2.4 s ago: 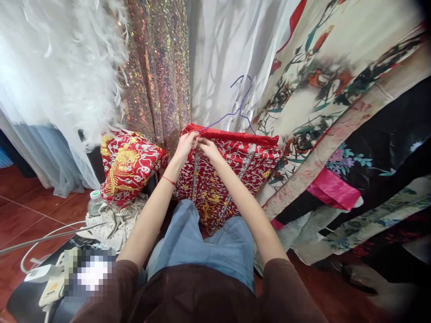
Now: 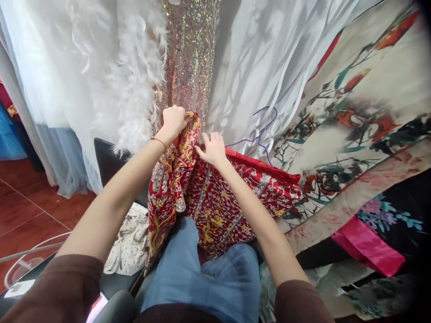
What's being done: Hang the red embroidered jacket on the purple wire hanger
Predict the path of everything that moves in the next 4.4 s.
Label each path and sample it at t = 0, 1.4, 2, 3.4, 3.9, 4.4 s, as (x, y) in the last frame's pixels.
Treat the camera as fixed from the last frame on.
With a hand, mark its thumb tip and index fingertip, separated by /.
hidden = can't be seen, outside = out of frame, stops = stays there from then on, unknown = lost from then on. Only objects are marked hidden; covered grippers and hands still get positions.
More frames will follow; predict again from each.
red and gold embroidered jacket: (171, 178) (206, 162) (205, 155) (235, 151) (231, 151) (225, 148)
left hand: (191, 121)/(184, 118) (251, 152)/(245, 151) (207, 145)/(204, 138) unknown
right hand: (196, 147)/(202, 139) (247, 159)/(254, 167) (249, 154)/(251, 158) (278, 154)/(275, 153) (274, 156)/(271, 156) (270, 155)/(267, 155)

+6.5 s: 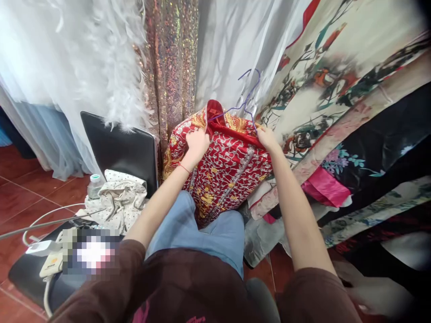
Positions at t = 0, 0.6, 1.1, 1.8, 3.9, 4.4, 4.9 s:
red and gold embroidered jacket: (199, 126) (195, 132) (193, 126) (191, 130) (190, 145) stops
left hand: (204, 134)/(201, 135) (175, 152)/(174, 147) (171, 122)/(175, 130) (180, 135)/(175, 132) (233, 127)/(221, 124) (231, 123)/(220, 124) (231, 123)/(221, 123)
right hand: (254, 128)/(252, 134) (254, 124)/(251, 133) (256, 123)/(252, 133) (255, 126)/(249, 132) (245, 130)/(248, 140) (231, 133)/(238, 139) (251, 135)/(255, 136)

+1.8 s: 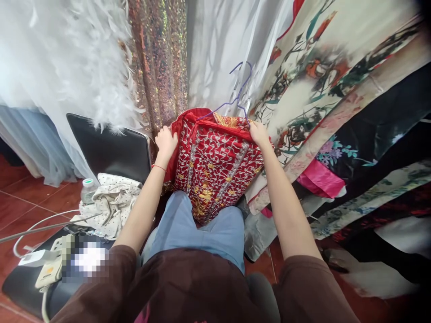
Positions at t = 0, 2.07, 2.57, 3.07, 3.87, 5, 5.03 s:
red and gold embroidered jacket: (185, 127) (185, 143) (182, 142) (183, 143) (198, 136) (208, 147) (208, 147)
left hand: (174, 133)/(169, 130) (227, 122)/(215, 120) (225, 119)/(215, 120) (226, 119)/(216, 119) (240, 123)/(237, 112) unknown
right hand: (249, 120)/(244, 127) (240, 125)/(244, 135) (226, 128)/(233, 134) (246, 130)/(251, 131) (283, 130)/(284, 129) (272, 168)/(275, 156) (269, 170)/(273, 158)

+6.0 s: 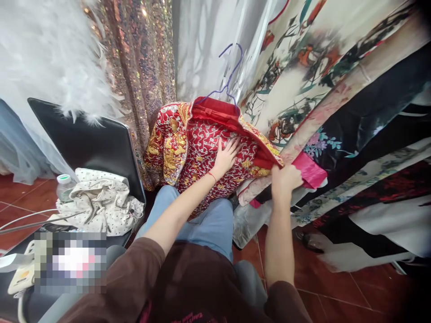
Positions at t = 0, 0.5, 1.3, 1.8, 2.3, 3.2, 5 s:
red and gold embroidered jacket: (200, 142) (199, 142) (199, 141) (201, 143) (204, 144) (208, 146) (209, 147)
left hand: (238, 156)/(244, 144) (241, 161)/(244, 145) (236, 158)/(242, 144) (230, 152)/(238, 145) (234, 169)/(241, 156) (234, 160)/(235, 148) (218, 154)/(220, 157)
right hand: (274, 165)/(280, 167) (251, 173)/(252, 174) (261, 165)/(258, 171) (270, 177)/(266, 184) unknown

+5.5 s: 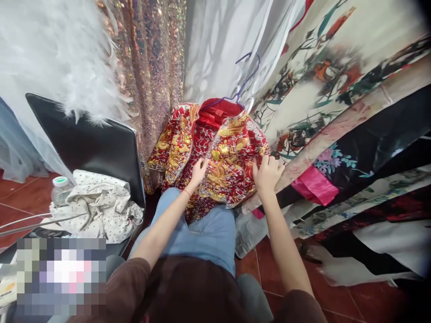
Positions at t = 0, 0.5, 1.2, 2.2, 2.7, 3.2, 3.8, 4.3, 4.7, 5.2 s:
left hand: (208, 161)/(207, 163) (173, 158)/(166, 160) (215, 171)/(215, 169) unknown
right hand: (254, 161)/(260, 162) (206, 165)/(214, 170) (213, 159)/(211, 166) (206, 190)/(203, 191) (205, 190)/(202, 189) unknown

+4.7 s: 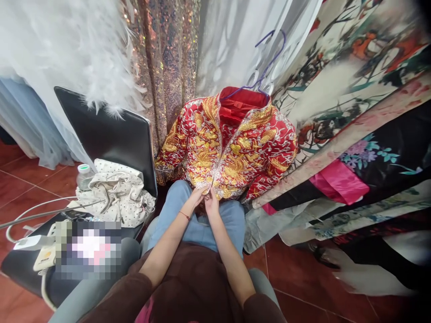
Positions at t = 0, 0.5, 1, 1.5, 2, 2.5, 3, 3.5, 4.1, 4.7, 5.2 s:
red and gold embroidered jacket: (225, 149) (224, 151) (223, 149) (222, 152) (221, 154) (221, 151) (220, 150) (226, 147) (229, 141) stops

